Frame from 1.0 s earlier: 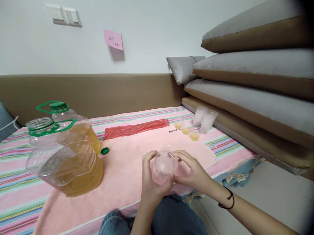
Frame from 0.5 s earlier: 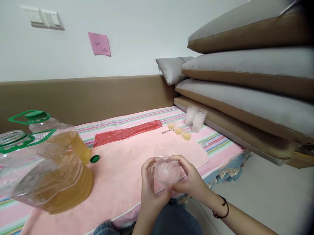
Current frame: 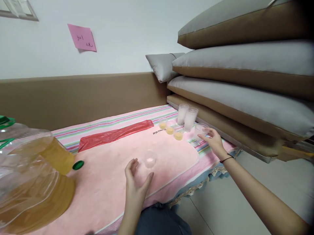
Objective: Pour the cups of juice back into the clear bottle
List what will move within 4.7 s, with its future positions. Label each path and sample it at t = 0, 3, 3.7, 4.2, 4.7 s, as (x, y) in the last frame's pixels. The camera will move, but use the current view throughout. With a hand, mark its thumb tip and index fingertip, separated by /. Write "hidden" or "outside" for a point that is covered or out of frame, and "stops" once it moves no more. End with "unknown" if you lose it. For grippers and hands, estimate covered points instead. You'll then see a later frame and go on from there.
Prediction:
large clear juice bottle without cap: (29, 193) (27, 201) (90, 187) (163, 218) (198, 216)
short stack of clear plastic cups: (201, 132) hidden (187, 141) stops
left hand: (151, 172)/(135, 160) outside outside/(33, 192) outside/(133, 182) outside/(174, 196)
right hand: (198, 135)/(204, 130) outside/(33, 184) (59, 232)/(84, 172) (169, 233)/(165, 177) (210, 216)/(200, 173)

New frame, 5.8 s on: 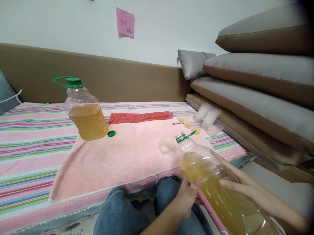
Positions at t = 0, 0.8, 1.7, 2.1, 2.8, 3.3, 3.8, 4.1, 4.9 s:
large clear juice bottle without cap: (221, 189) (220, 187) (219, 185) (217, 184) (217, 183) stops
left hand: (199, 179)/(199, 169) (194, 174)/(198, 164) (193, 173)/(202, 168) (191, 173)/(201, 167) (191, 173)/(202, 168) stops
right hand: (219, 177)/(210, 152) (213, 171)/(205, 149) (211, 171)/(205, 149) (209, 171)/(204, 148) (207, 169)/(202, 147) (207, 169)/(203, 148) (207, 169)/(200, 148) stops

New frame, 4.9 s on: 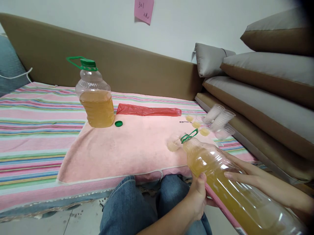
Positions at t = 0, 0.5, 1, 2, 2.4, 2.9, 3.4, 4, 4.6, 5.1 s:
large clear juice bottle without cap: (230, 185) (229, 185) (229, 185) (228, 183) (228, 182) (228, 182) (223, 182) (199, 168) (137, 121) (101, 127)
left hand: (202, 173)/(212, 170) (201, 172)/(210, 168) (201, 172)/(209, 168) (200, 170)/(209, 167) (200, 170)/(209, 167) (200, 169)/(209, 167) (200, 167)/(203, 160) (191, 180)/(175, 137) (117, 157)/(100, 147) unknown
right hand: (222, 170)/(211, 148) (223, 171)/(211, 148) (223, 171)/(212, 148) (221, 169)/(212, 148) (221, 169)/(211, 149) (221, 168)/(212, 148) (219, 166)/(212, 143) (205, 175)/(213, 138) (130, 137)/(150, 106) (94, 137)/(114, 109)

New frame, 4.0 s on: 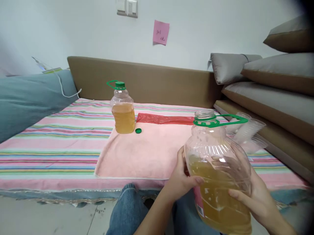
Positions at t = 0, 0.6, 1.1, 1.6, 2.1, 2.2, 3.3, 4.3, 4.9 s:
large clear juice bottle without cap: (218, 176) (157, 129) (128, 133) (127, 134) (123, 130) stops
clear plastic cup: (190, 151) (190, 151) (190, 151) (190, 151) (190, 151) (190, 151) (199, 148) (243, 143) (245, 142)
left hand: (207, 182)/(191, 144) (143, 156)/(129, 148) unknown
right hand: (224, 184)/(233, 147) (152, 141)/(168, 115) (123, 139)/(137, 117) (122, 140)/(137, 119) (148, 140)/(150, 122) (177, 135)/(174, 135) (200, 150)/(211, 140) (240, 145)/(259, 142) (241, 146)/(259, 143)

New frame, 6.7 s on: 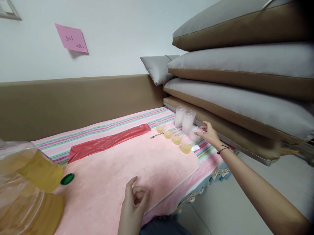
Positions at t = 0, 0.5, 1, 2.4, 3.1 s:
short stack of clear plastic cups: (197, 134) (198, 135) (189, 142) (114, 177) (144, 177)
left hand: (148, 187)/(138, 178) (147, 187)/(138, 178) (157, 194)/(151, 178) (97, 200)/(105, 188) (131, 205)/(134, 185)
right hand: (194, 132)/(202, 122) (198, 134)/(208, 122) (200, 148)/(211, 127) (156, 180)/(165, 155) (141, 198)/(145, 170)

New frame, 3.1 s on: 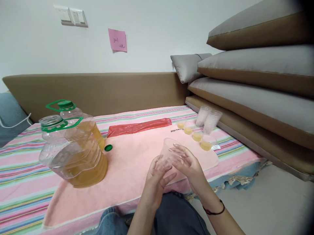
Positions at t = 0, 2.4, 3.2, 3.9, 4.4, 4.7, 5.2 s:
large clear juice bottle without cap: (75, 154) (75, 154) (75, 154) (87, 158) (88, 161) (94, 165) (138, 166)
short stack of clear plastic cups: (170, 153) (222, 141) (222, 141) hidden hidden hidden hidden
left hand: (164, 165)/(162, 156) (165, 164)/(150, 151) (111, 173)/(122, 164) (46, 204)/(51, 195) (47, 197)/(48, 193) (36, 199)/(44, 187) outside/(103, 167)

